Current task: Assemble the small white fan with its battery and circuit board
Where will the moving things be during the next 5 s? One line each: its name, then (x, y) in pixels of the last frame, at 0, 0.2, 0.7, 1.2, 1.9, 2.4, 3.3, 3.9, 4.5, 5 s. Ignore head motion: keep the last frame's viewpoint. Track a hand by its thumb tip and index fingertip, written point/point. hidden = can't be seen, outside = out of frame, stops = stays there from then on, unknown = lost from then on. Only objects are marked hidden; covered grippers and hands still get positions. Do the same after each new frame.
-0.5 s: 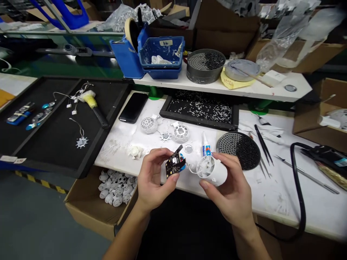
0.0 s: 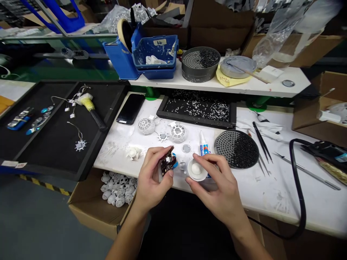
small white fan: (197, 170) (193, 169) (194, 167) (189, 170) (188, 170) (188, 170) (188, 170) (188, 170) (187, 170) (185, 170)
black circuit board with battery: (169, 162) (162, 162) (158, 162) stops
left hand: (173, 169)/(171, 148) (166, 168)/(162, 147) (183, 181)/(186, 165) (193, 179)/(184, 161) (193, 179)/(178, 162) (193, 179)/(177, 162) (193, 179)/(177, 162) (194, 179)/(176, 163) (194, 179)/(176, 162) (191, 178)/(173, 162)
right hand: (192, 176)/(194, 156) (190, 176)/(194, 154) (193, 174)/(194, 157) (189, 180)/(189, 164) (191, 180)/(186, 165) (191, 179)/(187, 164) (192, 179)/(189, 162) (191, 177)/(191, 168) (190, 181)/(186, 166) (188, 180)/(183, 166)

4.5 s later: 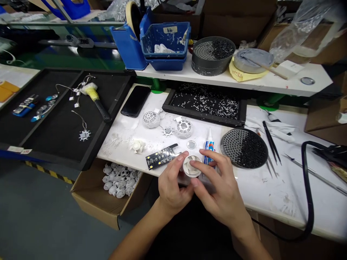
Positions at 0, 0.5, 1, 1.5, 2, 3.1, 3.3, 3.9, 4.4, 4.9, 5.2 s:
left hand: (199, 176)/(183, 158) (196, 175)/(180, 157) (199, 176)/(181, 159) (197, 175)/(179, 157) (195, 174)/(180, 159) (199, 175)/(180, 159) (198, 174)/(182, 161) (197, 174)/(181, 160) (199, 175)/(183, 160) (207, 182)/(182, 164) (206, 182)/(187, 165)
right hand: (195, 178)/(192, 162) (194, 177)/(189, 162) (195, 178)/(190, 162) (194, 177)/(189, 163) (204, 176)/(201, 167) (201, 174)/(194, 160) (198, 173)/(194, 163) (203, 178)/(195, 172) (209, 176)/(204, 166) (191, 178)/(200, 154) (193, 177)/(195, 158)

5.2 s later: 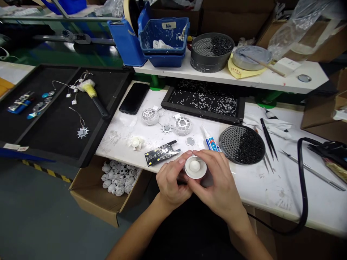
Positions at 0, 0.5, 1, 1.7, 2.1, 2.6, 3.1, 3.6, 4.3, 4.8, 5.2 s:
left hand: (205, 178)/(186, 161) (203, 175)/(186, 160) (202, 175)/(186, 160) (202, 175)/(187, 159) (203, 176)/(187, 160) (204, 176)/(187, 160) (203, 175)/(187, 160) (203, 175)/(187, 160) (203, 175)/(188, 160) (200, 175)/(192, 167) (199, 175)/(196, 168)

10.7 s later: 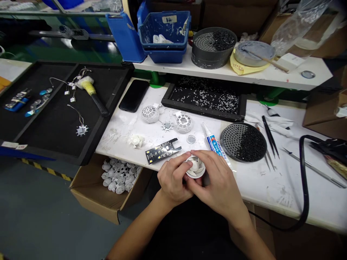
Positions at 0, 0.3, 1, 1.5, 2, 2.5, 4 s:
small white fan: (195, 167) (195, 167) (193, 168) (193, 169) (192, 171) (192, 175) (191, 176)
left hand: (202, 174)/(193, 164) (200, 173)/(193, 164) (163, 165)/(160, 158) (142, 147)/(135, 134) (127, 116)/(128, 92) (128, 114)/(126, 91) (128, 111)/(124, 92)
right hand: (192, 173)/(191, 154) (192, 172)/(191, 153) (187, 174)/(191, 155) (186, 175)/(190, 157) (186, 177)/(189, 159) (186, 179)/(188, 160) (187, 180)/(188, 161)

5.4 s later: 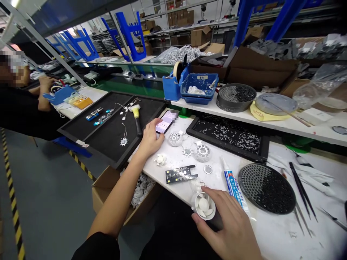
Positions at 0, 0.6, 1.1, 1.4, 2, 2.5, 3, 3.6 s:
left hand: (161, 134)/(161, 118) (162, 134)/(161, 119) (166, 132)/(160, 116) (170, 126)/(161, 110) (170, 126)/(163, 112) (169, 127)/(164, 113) (173, 124)/(168, 112) (171, 123)/(166, 112)

